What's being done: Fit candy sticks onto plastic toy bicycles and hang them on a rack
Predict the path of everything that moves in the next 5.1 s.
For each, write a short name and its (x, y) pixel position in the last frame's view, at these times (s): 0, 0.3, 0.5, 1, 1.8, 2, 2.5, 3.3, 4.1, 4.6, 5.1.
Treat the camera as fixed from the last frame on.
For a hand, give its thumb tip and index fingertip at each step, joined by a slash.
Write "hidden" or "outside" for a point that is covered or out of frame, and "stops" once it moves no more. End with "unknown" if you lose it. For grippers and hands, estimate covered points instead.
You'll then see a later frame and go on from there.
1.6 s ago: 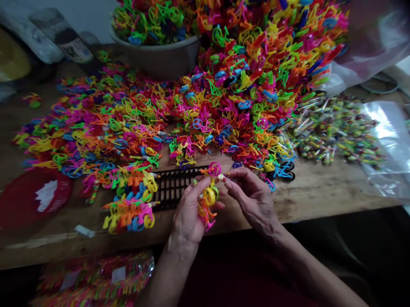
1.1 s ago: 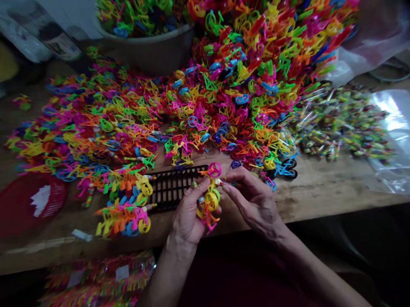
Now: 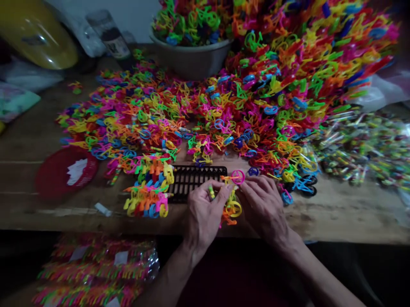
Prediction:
yellow toy bicycle with pink and green wheels: (233, 187) (209, 190) (195, 187) (176, 201) (182, 196) (178, 199) (173, 201) (171, 201) (167, 209) stops
orange toy bicycle with yellow wheels: (228, 214) (106, 265) (114, 228) (115, 228) (111, 229) (110, 230) (112, 229) (111, 228) (176, 181) (189, 186) (198, 171)
left hand: (234, 187)/(229, 193) (112, 199)/(126, 190) (106, 187)/(116, 178) (116, 190)/(123, 181) (114, 195)/(118, 184) (114, 197)/(118, 185) (115, 197)/(119, 185) (120, 193)/(122, 182) (120, 159)/(163, 155) (189, 178)/(185, 188) (167, 167)/(172, 151)
right hand: (240, 195)/(235, 185) (210, 197)/(202, 188) (194, 195)/(189, 192) (180, 202)/(174, 204) (181, 201)/(177, 199) (181, 202)/(178, 205) (181, 201)/(178, 204) (179, 201)/(172, 196) (183, 179)/(183, 177) (213, 181)/(195, 168) (197, 177)/(189, 175)

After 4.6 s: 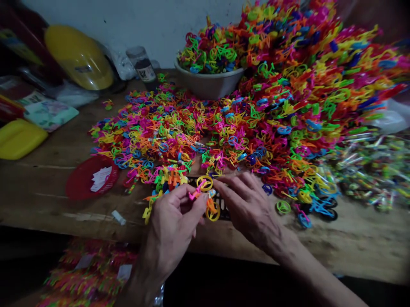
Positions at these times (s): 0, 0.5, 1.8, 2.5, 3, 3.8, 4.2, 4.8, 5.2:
orange toy bicycle with yellow wheels: (209, 200) (214, 185) (195, 191) (193, 189) (187, 194) stops
left hand: (210, 192)/(205, 201) (189, 180)/(194, 165) (181, 182)/(186, 174) (165, 168)/(177, 157) (163, 174)/(173, 167) (170, 176)/(182, 174) (176, 179)/(183, 172) (175, 175)/(178, 157) (174, 177)/(177, 164)
right hand: (231, 197)/(215, 183) (213, 191)/(206, 188) (198, 188)/(196, 192) (199, 192)/(192, 188) (184, 186)/(184, 166) (192, 190)/(187, 194) (190, 188)/(187, 192) (193, 189)/(189, 192) (195, 189)/(191, 188)

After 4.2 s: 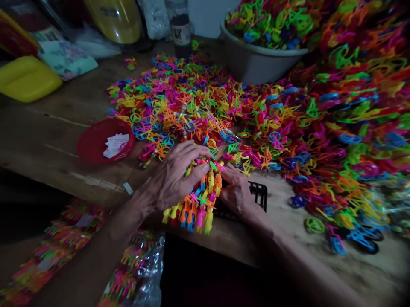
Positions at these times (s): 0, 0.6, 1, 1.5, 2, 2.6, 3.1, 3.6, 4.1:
green toy bicycle with orange handlebars: hidden hidden hidden hidden hidden hidden hidden (232, 199) (263, 227)
black slotted plastic rack: (234, 197) (234, 197) (234, 197) (234, 197) (234, 197) (234, 197) (234, 197) (230, 201) (245, 201)
left hand: (211, 167)/(215, 159) (212, 162)/(214, 140) (207, 163)/(209, 149) (205, 163)/(204, 152) (227, 189)/(232, 169) (227, 194)/(229, 177) (204, 161)/(204, 152) (192, 158)/(190, 155) (181, 149)/(182, 135)
right hand: (215, 178)/(210, 183) (217, 180)/(212, 183) (219, 181)/(214, 179) (215, 181)/(211, 183) (245, 166)/(238, 161) (233, 157)/(223, 149) (218, 141)/(210, 136) (251, 211)/(245, 208) (258, 230)/(250, 226)

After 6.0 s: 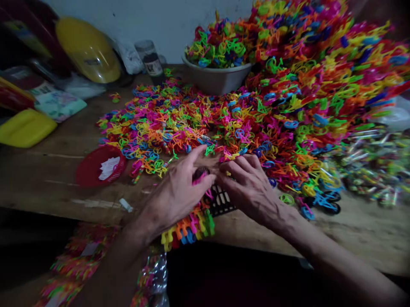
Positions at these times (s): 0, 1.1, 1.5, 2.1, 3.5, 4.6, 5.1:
pink toy bicycle with black wheels: (202, 178) (203, 183) (203, 184) (202, 188) (143, 143) (163, 152) (162, 151)
left hand: (212, 175)/(203, 145) (192, 177)/(197, 173) (193, 174)/(198, 163) (197, 174)/(200, 168) (155, 142)/(159, 148) (166, 144)/(168, 150) (167, 142)/(169, 149)
right hand: (224, 185)/(212, 178) (208, 189)/(203, 191) (208, 190)/(201, 189) (205, 192)/(196, 187) (177, 137)/(180, 142) (174, 150)/(178, 157) (175, 147)/(175, 155)

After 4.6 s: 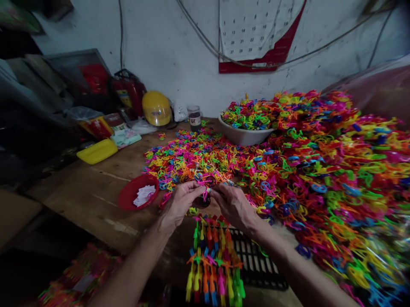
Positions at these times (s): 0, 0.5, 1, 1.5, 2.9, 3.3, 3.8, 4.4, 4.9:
pink toy bicycle with black wheels: (204, 193) (206, 193) (159, 167) hidden hidden hidden hidden hidden hidden
orange toy bicycle with pink and yellow wheels: hidden hidden hidden hidden (259, 204) (240, 230) (235, 235) (235, 242) (235, 242)
wrapped candy stick: hidden (213, 190) (247, 195) (277, 224) hidden (248, 246) hidden hidden (256, 216)
left hand: (209, 187)/(207, 191) (213, 187)/(210, 192) (161, 163)/(163, 165) unknown
right hand: (213, 193)/(213, 198) (218, 192)/(214, 197) (253, 203)/(249, 201) (271, 232)/(274, 226) (256, 216)/(252, 220) (244, 241)/(238, 239) (239, 245)/(235, 243) (239, 246)/(233, 242) (258, 211)/(249, 207)

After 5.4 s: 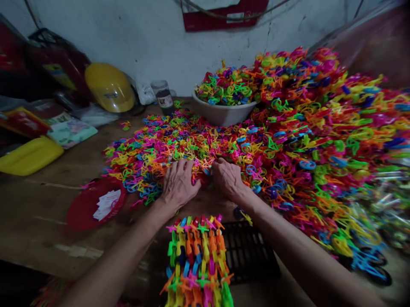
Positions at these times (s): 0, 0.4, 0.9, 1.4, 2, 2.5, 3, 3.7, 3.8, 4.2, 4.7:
orange toy bicycle with blue and red wheels: hidden (220, 179) (232, 201) (265, 254) (243, 278) (239, 295) stops
yellow-green toy bicycle: hidden hidden hidden hidden hidden hidden hidden hidden hidden (165, 195) (247, 223)
toy bicycle with blue wheels: hidden hidden hidden hidden hidden hidden hidden hidden hidden (131, 175) (193, 197)
wrapped candy stick: (238, 201) (235, 194) (259, 216) (263, 304) (262, 303) outside outside hidden hidden hidden hidden
left hand: (197, 178)/(196, 164) (201, 174)/(201, 170) (231, 207)/(229, 205) (247, 245)/(259, 215) (213, 246)/(228, 217) (220, 251)/(231, 224) (248, 294)/(244, 234) (161, 186)/(160, 188) (164, 185)/(160, 186) (144, 182)/(143, 186) (214, 213)/(213, 210)
right hand: (217, 170)/(217, 173) (226, 184)/(228, 182) (243, 216)/(238, 223) (260, 282)/(254, 275) (246, 288)/(237, 275) (248, 306)/(233, 278) (262, 301)/(245, 275) (170, 196)/(169, 204) (174, 196)/(173, 204) (179, 194)/(177, 194) (247, 241)/(240, 236)

